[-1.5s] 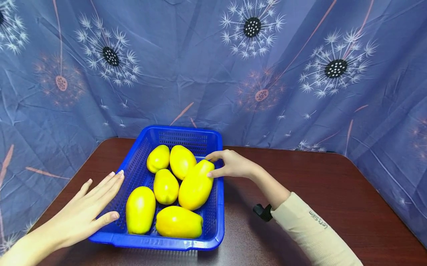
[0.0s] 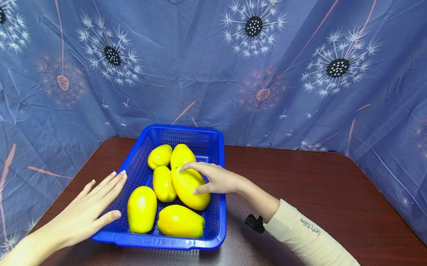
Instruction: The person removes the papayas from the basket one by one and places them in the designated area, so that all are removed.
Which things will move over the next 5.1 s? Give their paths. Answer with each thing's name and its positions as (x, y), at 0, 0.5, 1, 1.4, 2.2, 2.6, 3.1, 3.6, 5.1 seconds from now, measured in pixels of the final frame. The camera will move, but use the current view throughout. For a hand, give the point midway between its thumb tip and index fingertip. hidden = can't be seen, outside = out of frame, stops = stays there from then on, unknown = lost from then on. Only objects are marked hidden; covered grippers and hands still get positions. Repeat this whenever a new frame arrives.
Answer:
yellow papaya: (191, 188) (188, 190) (186, 188) (185, 180) (199, 164) (215, 159) (237, 155) (249, 157) (247, 155)
right hand: (191, 184) (188, 193) (187, 187) (187, 176) (204, 156) (222, 150) (246, 146) (258, 148) (256, 148)

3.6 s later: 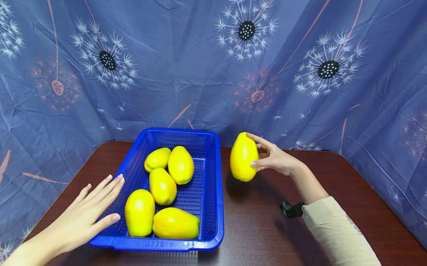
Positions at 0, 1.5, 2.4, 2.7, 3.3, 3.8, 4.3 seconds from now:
right hand: (253, 149) (252, 149) (252, 148) (255, 147) (248, 127) (211, 124) (190, 137)

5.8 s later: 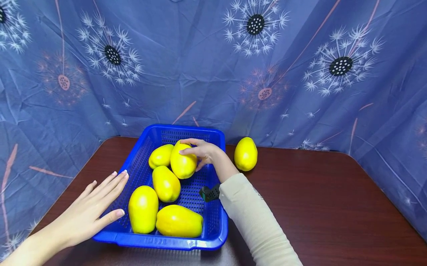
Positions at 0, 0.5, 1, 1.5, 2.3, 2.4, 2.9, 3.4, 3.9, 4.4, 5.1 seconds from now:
yellow papaya: (183, 160) (181, 148) (183, 141) (197, 136) (238, 135) (243, 136) (267, 147) (275, 158) (274, 166) (273, 166) (271, 159)
right hand: (182, 148) (185, 135) (190, 128) (205, 122) (247, 121) (253, 122) (276, 135) (283, 147) (281, 154) (280, 155) (277, 149)

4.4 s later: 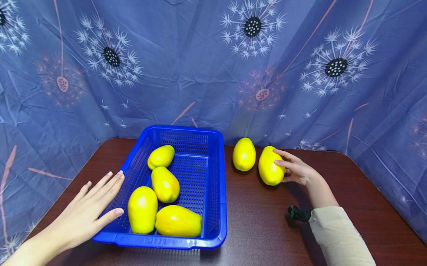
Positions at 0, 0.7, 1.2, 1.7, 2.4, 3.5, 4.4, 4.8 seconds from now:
yellow papaya: (271, 166) (268, 158) (267, 157) stops
right hand: (278, 155) (275, 149) (274, 146) (273, 144) (273, 144) (281, 136) (251, 128) (233, 129)

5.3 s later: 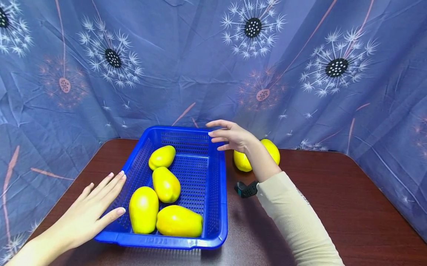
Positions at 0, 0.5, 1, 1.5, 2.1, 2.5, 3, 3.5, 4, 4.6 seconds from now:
yellow papaya: (166, 185) (166, 185) (166, 185) (166, 185) (166, 185) (166, 187) (166, 187) (161, 176) (159, 166) (167, 150)
right hand: (213, 130) (198, 131) (179, 142) (169, 165) (165, 177) (162, 181) (162, 182) (160, 169) (160, 158) (170, 142)

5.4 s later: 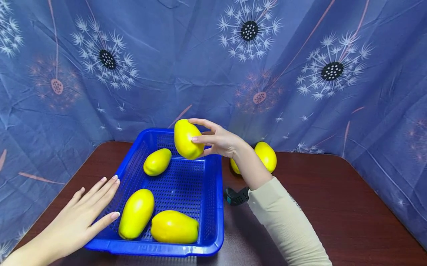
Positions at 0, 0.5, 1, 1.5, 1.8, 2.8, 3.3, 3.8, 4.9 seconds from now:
yellow papaya: (189, 139) (208, 135) (228, 132) (249, 128) (260, 125) (291, 140) (293, 154) (292, 166) (288, 162)
right hand: (194, 129) (216, 125) (236, 122) (259, 118) (271, 116) (302, 132) (304, 146) (300, 158) (294, 155)

